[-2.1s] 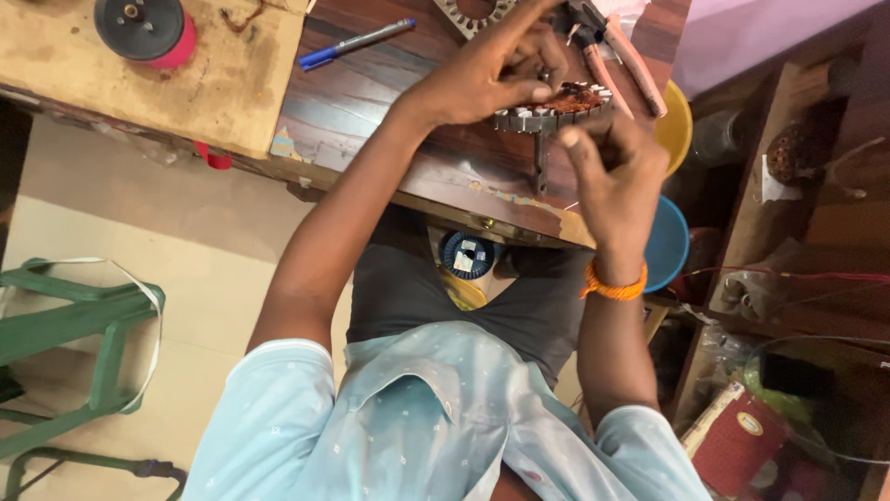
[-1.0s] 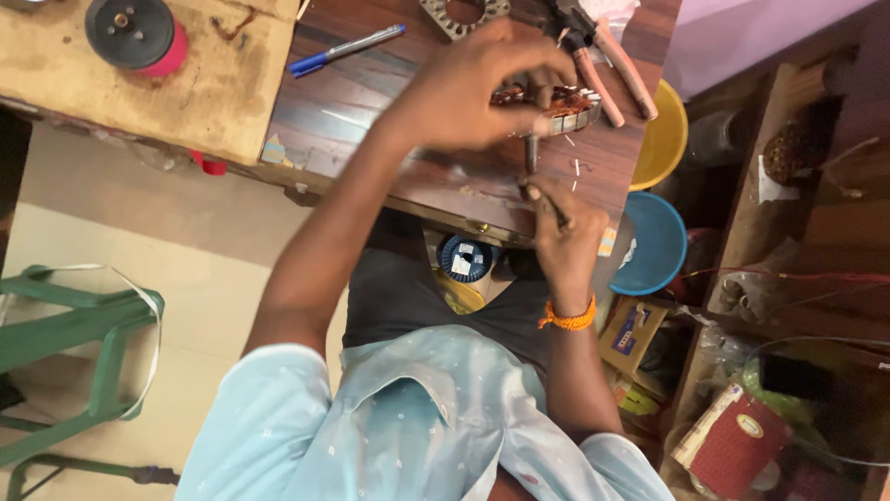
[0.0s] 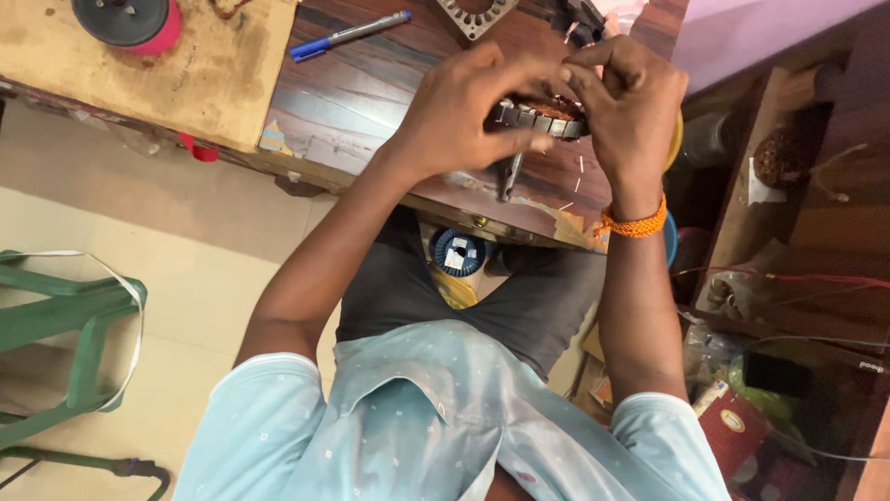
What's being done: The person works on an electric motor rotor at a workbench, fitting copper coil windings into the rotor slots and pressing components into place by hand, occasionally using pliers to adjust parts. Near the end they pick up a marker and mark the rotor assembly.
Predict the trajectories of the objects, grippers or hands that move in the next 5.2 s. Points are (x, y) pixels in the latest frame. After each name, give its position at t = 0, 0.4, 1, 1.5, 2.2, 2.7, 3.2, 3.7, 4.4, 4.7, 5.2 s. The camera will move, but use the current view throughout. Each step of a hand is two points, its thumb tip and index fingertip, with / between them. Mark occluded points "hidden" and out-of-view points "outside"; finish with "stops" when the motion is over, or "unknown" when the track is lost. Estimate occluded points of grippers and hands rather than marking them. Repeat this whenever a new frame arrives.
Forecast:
left hand: (543, 129)/(547, 62) (555, 90)/outside (539, 135)/(575, 78) (535, 139)/(548, 100) (576, 90)/outside (544, 114)/(594, 20) (550, 147)/(563, 101) (544, 139)/(564, 100) (538, 97)/(547, 91) (542, 103)/(548, 91) (553, 146)/(547, 97)
right hand: (574, 64)/(581, 64) (573, 62)/(589, 68) (520, 168)/(527, 170) (590, 128)/(597, 130) (580, 68)/(603, 79) (526, 153)/(538, 149) (567, 177)/(578, 176) (581, 89)/(589, 85) (557, 124)/(570, 124) (526, 162)/(534, 160) (596, 162)/(604, 161)

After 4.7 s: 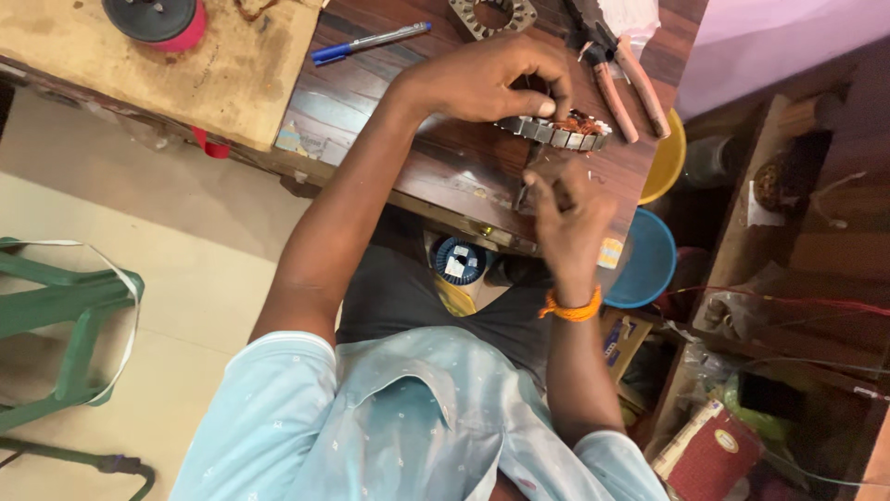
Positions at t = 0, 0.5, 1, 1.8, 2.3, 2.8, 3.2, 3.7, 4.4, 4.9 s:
left hand: (553, 118)/(559, 106) (562, 160)/(559, 112) (577, 149)/(575, 75) (560, 121)/(603, 33) (560, 169)/(590, 112) (561, 158)/(581, 124) (585, 138)/(586, 73) (558, 123)/(564, 116) (557, 172)/(555, 123) (557, 160)/(557, 117)
right hand: (534, 174)/(542, 173) (603, 178)/(611, 177) (598, 104)/(611, 100) (548, 159)/(560, 159) (563, 191)/(570, 188) (606, 122)/(614, 124) (603, 108)/(616, 107) (584, 144)/(587, 151) (561, 202)/(570, 200) (599, 117)/(608, 113)

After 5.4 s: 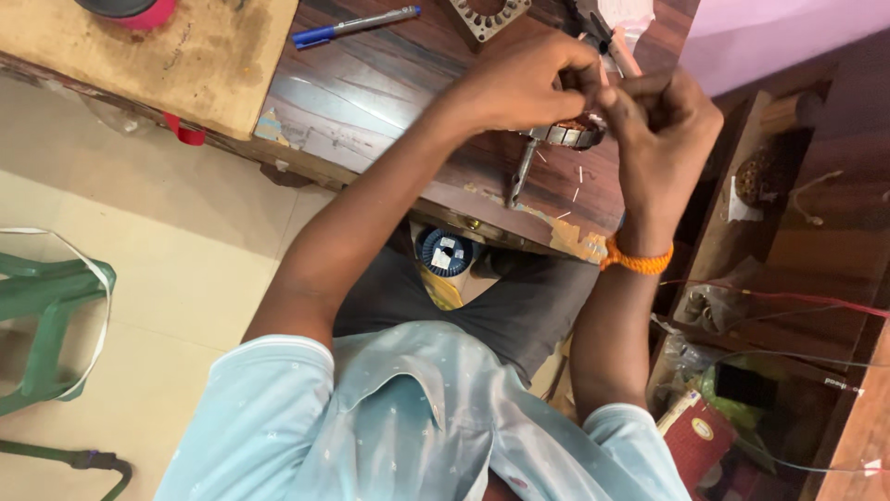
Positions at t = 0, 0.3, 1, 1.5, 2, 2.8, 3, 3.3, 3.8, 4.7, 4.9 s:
left hand: (584, 105)/(584, 90) (540, 111)/(546, 107) (555, 156)/(555, 108) (552, 151)/(554, 107) (552, 148)/(549, 108) (542, 113)/(551, 107) (548, 123)/(554, 109) (554, 161)/(552, 110) (559, 152)/(549, 106) (547, 117)/(556, 108) (545, 121)/(555, 109)
right hand: (598, 88)/(617, 99) (545, 158)/(560, 160) (606, 157)/(615, 163) (595, 114)/(604, 111) (592, 113)/(599, 106) (559, 145)/(570, 148) (535, 167)/(546, 169) (561, 183)/(571, 184) (589, 104)/(598, 102) (556, 158)/(564, 153) (540, 166)/(548, 160)

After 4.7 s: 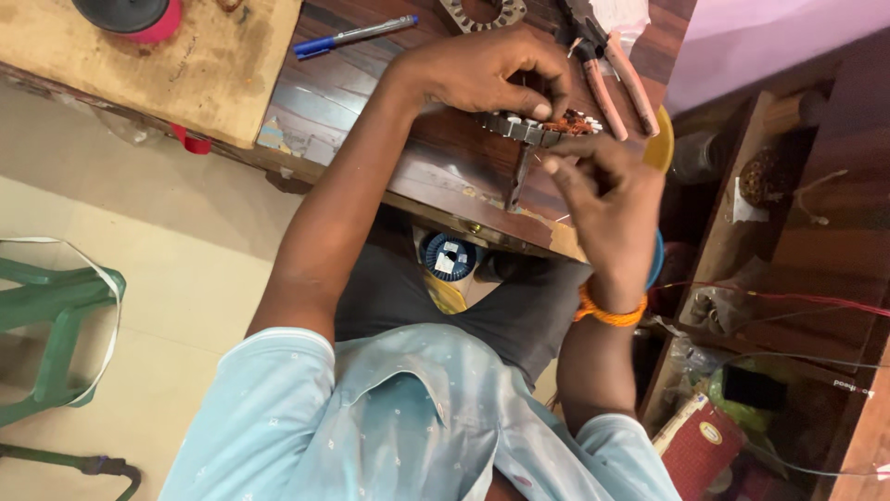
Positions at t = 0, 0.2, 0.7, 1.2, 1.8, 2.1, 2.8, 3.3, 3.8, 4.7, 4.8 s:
left hand: (546, 121)/(554, 112) (544, 125)/(554, 113) (546, 155)/(549, 116) (552, 158)/(553, 113) (584, 114)/(585, 93) (535, 121)/(543, 111) (562, 163)/(560, 114) (578, 133)/(562, 105) (544, 117)/(550, 110) (558, 159)/(555, 110) (553, 158)/(552, 111)
right hand: (555, 161)/(563, 156) (539, 169)/(547, 164) (531, 197)/(537, 194) (598, 142)/(605, 144) (594, 88)/(613, 102) (550, 152)/(561, 154) (581, 183)/(589, 183) (599, 104)/(602, 101) (569, 142)/(579, 139) (594, 177)/(602, 177) (604, 153)/(613, 153)

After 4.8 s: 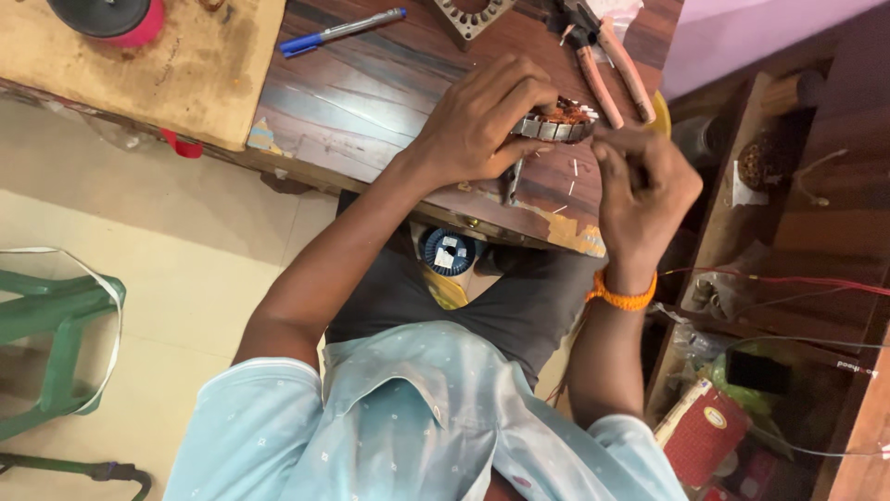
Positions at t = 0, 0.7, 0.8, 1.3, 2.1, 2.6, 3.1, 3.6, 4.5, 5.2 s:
motor rotor with copper windings and steel shaft: (541, 124) (544, 125) (539, 122) (541, 121) (523, 115) stops
grey marker with blue end: (355, 26) (355, 26) (355, 26) (355, 26) (454, 166) (522, 260) (617, 344) (627, 337) (594, 314) (553, 307)
blue marker cap: (300, 45) (300, 45) (300, 45) (300, 45) (412, 138) (482, 237) (544, 316) (542, 321) (506, 306) (473, 299)
left hand: (548, 149)/(546, 101) (579, 98)/(580, 84) (551, 107)/(560, 98) (549, 113)/(560, 101) (464, 115)/(470, 82) (490, 254)/(493, 214) (542, 335)/(562, 317) (532, 331)/(546, 312) outside (477, 318)/(484, 291)
right hand: (600, 141)/(609, 141) (589, 70)/(603, 77) (576, 97)/(590, 99) (539, 160)/(547, 161) (517, 132)/(527, 140) (537, 227)/(525, 223) (611, 320)/(591, 317) (587, 315)/(570, 314) (537, 293)/(527, 300) (512, 294)/(501, 289)

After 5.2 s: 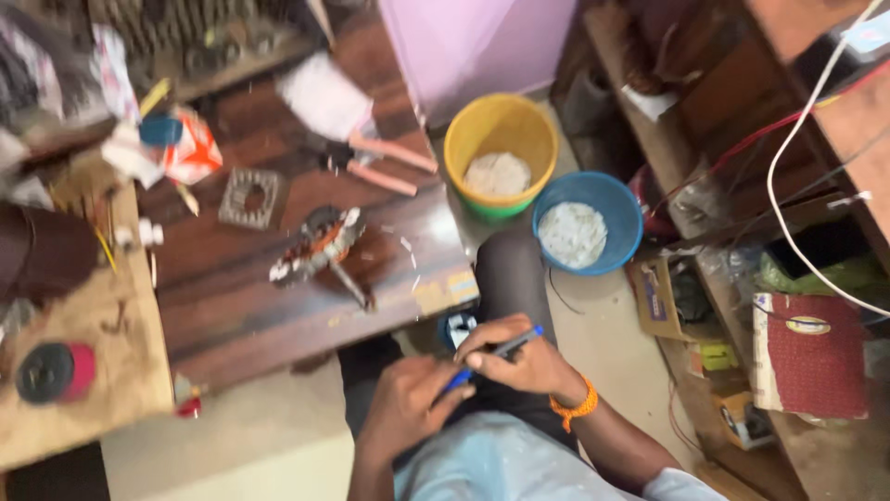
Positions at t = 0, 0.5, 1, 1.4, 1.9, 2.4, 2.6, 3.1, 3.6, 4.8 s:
motor rotor with copper windings and steel shaft: (318, 249) (318, 249) (318, 249) (335, 242) (341, 241) (344, 236) (343, 235) (335, 240) stops
grey marker with blue end: (503, 349) (729, 339) (471, 266) (392, 233) (400, 222) (394, 221) (391, 221) (394, 328) (414, 310) (267, 257)
blue marker cap: (458, 380) (514, 411) (302, 291) (317, 265) (323, 265) (327, 261) (327, 259) (370, 316) (392, 329) (256, 294)
left hand: (471, 394)/(461, 367) (509, 427)/(514, 406) (354, 277)/(318, 262) (359, 249)/(332, 227) (364, 248)/(338, 228) (368, 243)/(343, 226) (368, 240)/(343, 219) (356, 308)/(371, 306) (382, 311)/(394, 315) (255, 291)/(230, 285)
right hand: (469, 360)/(465, 359) (754, 329)/(700, 296) (473, 241)/(471, 213) (363, 238)/(360, 218) (373, 228)/(381, 220) (373, 226)/(381, 218) (367, 226)/(379, 219) (415, 307)/(411, 293) (396, 326)/(399, 315) (538, 248)/(532, 254)

